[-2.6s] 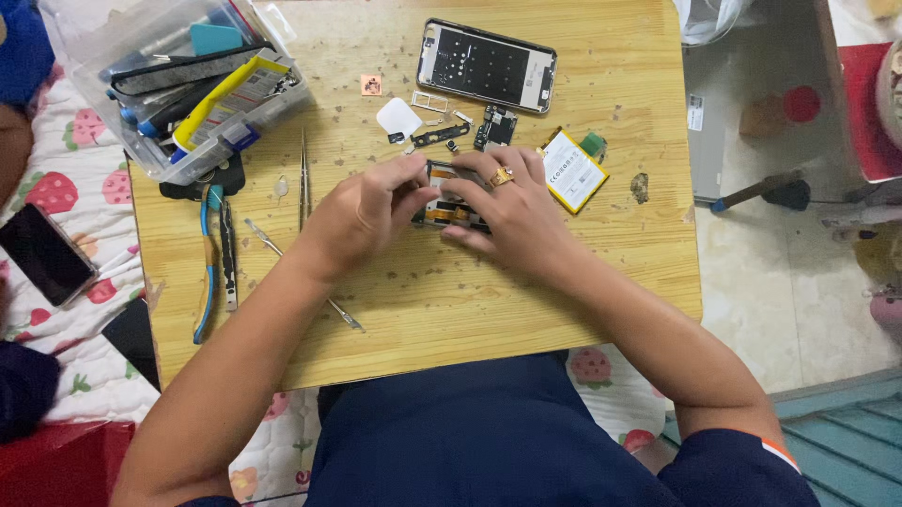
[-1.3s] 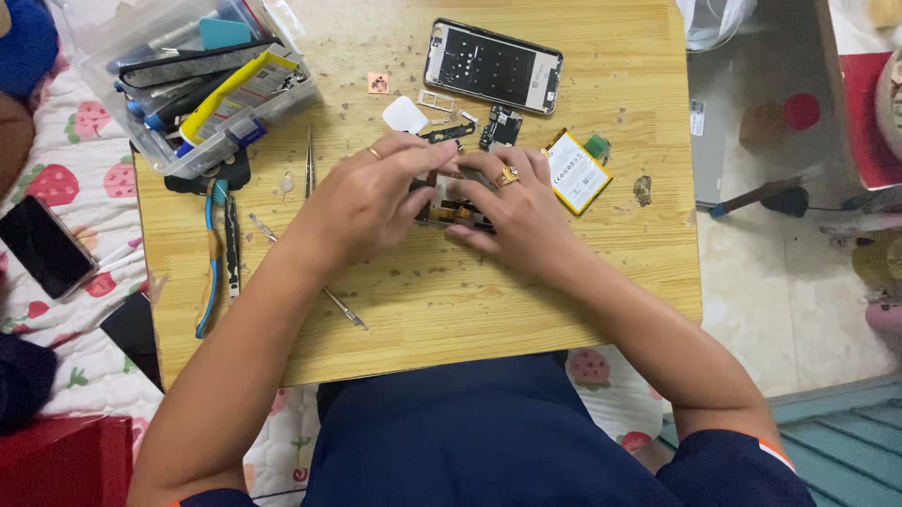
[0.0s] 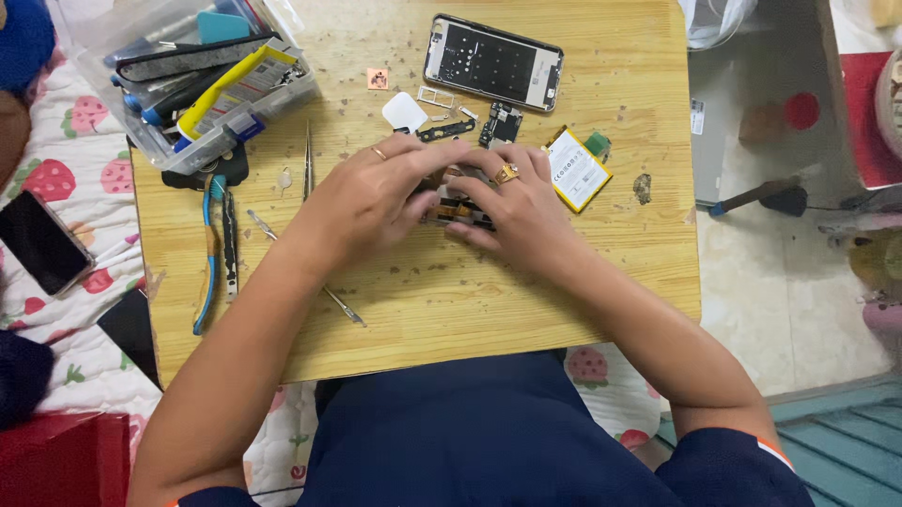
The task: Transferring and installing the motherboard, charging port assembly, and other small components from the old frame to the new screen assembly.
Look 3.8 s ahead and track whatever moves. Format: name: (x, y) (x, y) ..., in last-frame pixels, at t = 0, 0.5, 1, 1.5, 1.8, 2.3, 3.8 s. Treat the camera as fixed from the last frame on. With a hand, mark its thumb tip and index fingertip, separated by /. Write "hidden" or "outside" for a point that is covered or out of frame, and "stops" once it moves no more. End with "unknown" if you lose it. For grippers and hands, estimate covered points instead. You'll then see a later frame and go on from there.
small precision screwdriver: hidden (422, 158) (428, 167) (423, 164) (435, 158) (453, 172) (468, 26)
left hand: (449, 197)/(467, 154) (428, 186)/(425, 119) (431, 192)/(440, 137) (429, 190)/(436, 134) (427, 195)/(446, 119) (414, 200)/(470, 140) (419, 74)/(473, 8)

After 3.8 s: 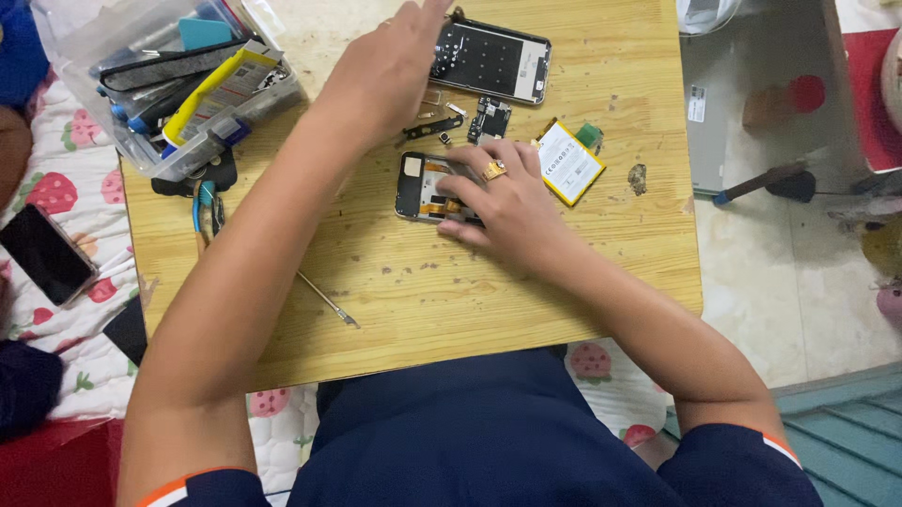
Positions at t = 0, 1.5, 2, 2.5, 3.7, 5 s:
left hand: (403, 72)/(453, 2) (421, 207)/(411, 185) (420, 218)/(422, 202) (422, 207)/(429, 196) stops

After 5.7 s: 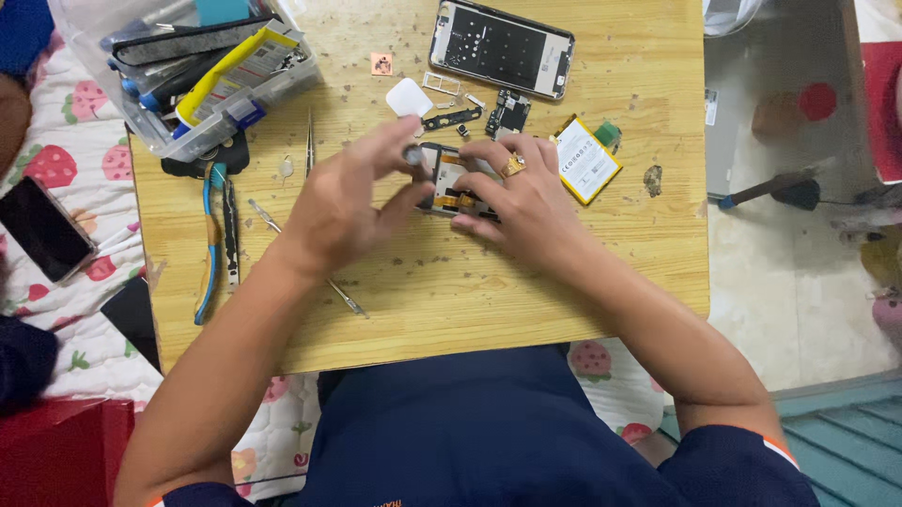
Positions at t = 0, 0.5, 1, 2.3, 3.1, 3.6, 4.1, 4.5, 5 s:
small precision screwdriver: (419, 166) (458, 9) (442, 4) hidden (420, 177) (417, 178) (415, 179) (413, 180) (403, 162)
left hand: (430, 193)/(420, 130) (470, 26)/(460, 28) (458, 16)/(444, 25) (425, 206)/(429, 190) (427, 198)/(427, 162) (423, 194)/(430, 167) (422, 195)/(429, 172) (421, 196)/(422, 167) (390, 186)/(421, 130)

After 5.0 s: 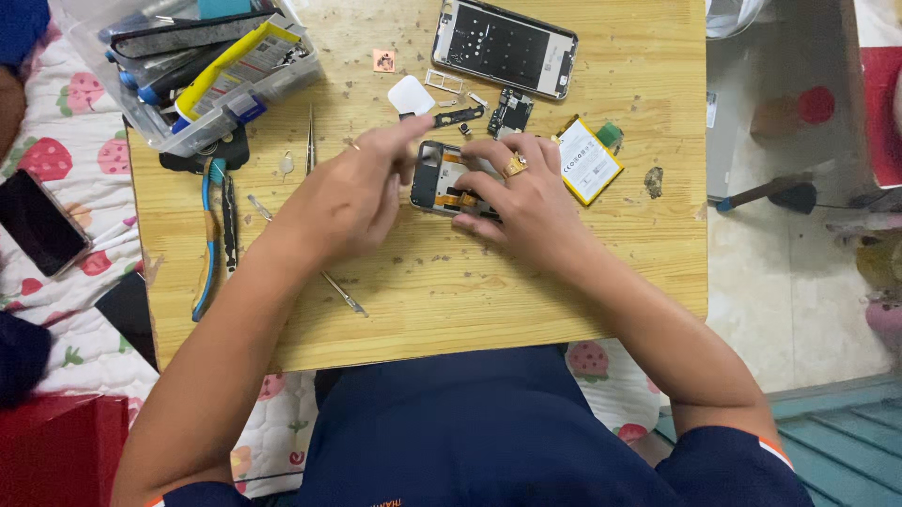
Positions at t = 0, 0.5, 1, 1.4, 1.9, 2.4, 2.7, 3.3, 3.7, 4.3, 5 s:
small precision screwdriver: (407, 161) (428, 179) hidden hidden hidden hidden hidden hidden hidden hidden (361, 103)
left hand: (394, 184)/(426, 128) (408, 206)/(447, 145) (403, 200)/(462, 159) (402, 197)/(459, 161) (411, 196)/(467, 172) (412, 200)/(472, 192) (413, 204)/(471, 189) (407, 205)/(469, 177) (404, 202)/(471, 166) (433, 51)/outside (336, 131)/(346, 110)

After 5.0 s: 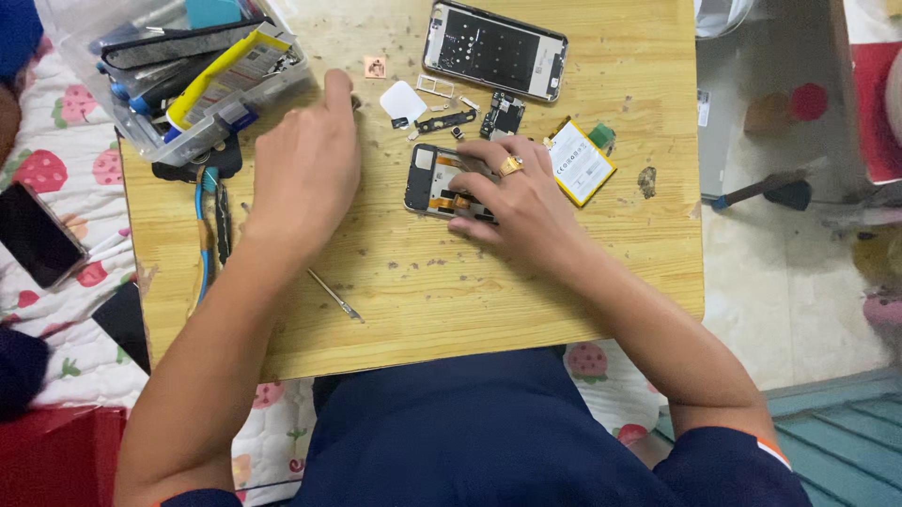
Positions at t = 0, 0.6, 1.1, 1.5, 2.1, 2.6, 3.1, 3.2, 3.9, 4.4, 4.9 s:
phone frame with orange flex cables: (467, 186) (473, 194) (484, 126) (535, 146) (553, 142) (547, 142) (544, 138) (545, 140) (549, 140) (553, 140) (557, 144)
small precision screwdriver: (352, 110) (348, 125) (343, 143) stops
long metal tweezers: (303, 172) (303, 172) (303, 172) (303, 172) (308, 148) (343, 94) (378, 151) (377, 158) (399, 181) (418, 234) (398, 206)
left hand: (328, 137)/(338, 117) (382, 132)/(376, 115) (420, 141)/(424, 111) (467, 190)/(477, 157) (294, 176)/(287, 180) (380, 141)/(357, 97) (425, 178)/(393, 151) (425, 185)/(395, 159) (444, 205)/(417, 184) (449, 231)/(438, 223) (443, 212)/(450, 206)
right hand: (451, 230)/(457, 195) (459, 230)/(464, 193) (478, 188)/(605, 108) (548, 156)/(478, 112) (562, 138)/(541, 76) (556, 149)/(532, 78) (528, 199)/(561, 71) (524, 199)/(561, 65) (520, 204)/(552, 72) (520, 196)/(551, 95) (516, 205)/(556, 103)

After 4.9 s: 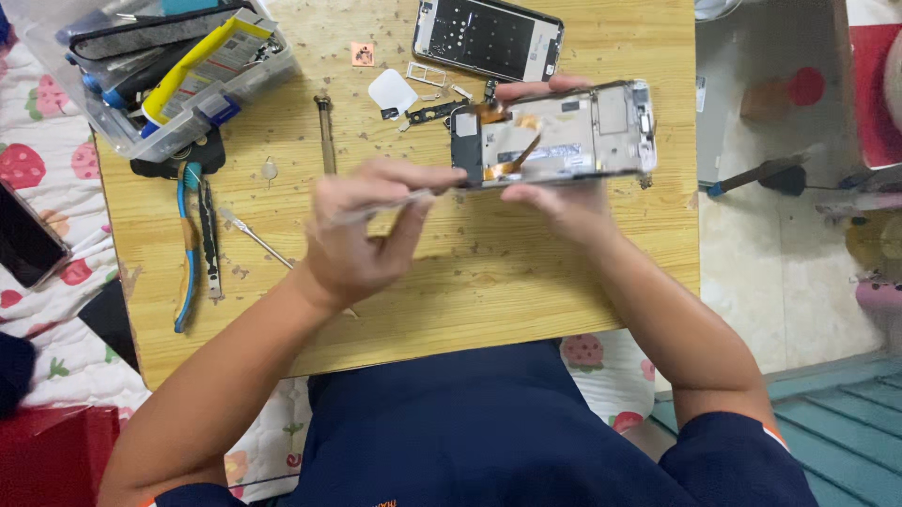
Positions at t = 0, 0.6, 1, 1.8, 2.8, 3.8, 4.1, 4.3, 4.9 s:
phone frame with orange flex cables: (552, 135) (540, 133) (534, 127) stops
long metal tweezers: (386, 204) (307, 139) (305, 142) (321, 149) (362, 199) (356, 182) (356, 180) (355, 179) (372, 183)
left hand: (435, 208)/(442, 202) (360, 147)/(306, 137) (365, 151)/(315, 138) (379, 160)/(329, 147) (424, 207)/(389, 191) (415, 185)/(379, 175) (412, 186)/(372, 171) (414, 183)/(370, 169) (425, 192)/(384, 176)
right hand: (511, 200)/(551, 92) (527, 204)/(542, 54) (520, 179)/(533, 61) (524, 181)/(512, 77) (526, 172)/(519, 63) (525, 178)/(534, 56) (522, 179)/(534, 56) (520, 179)/(533, 57) (510, 187)/(537, 64)

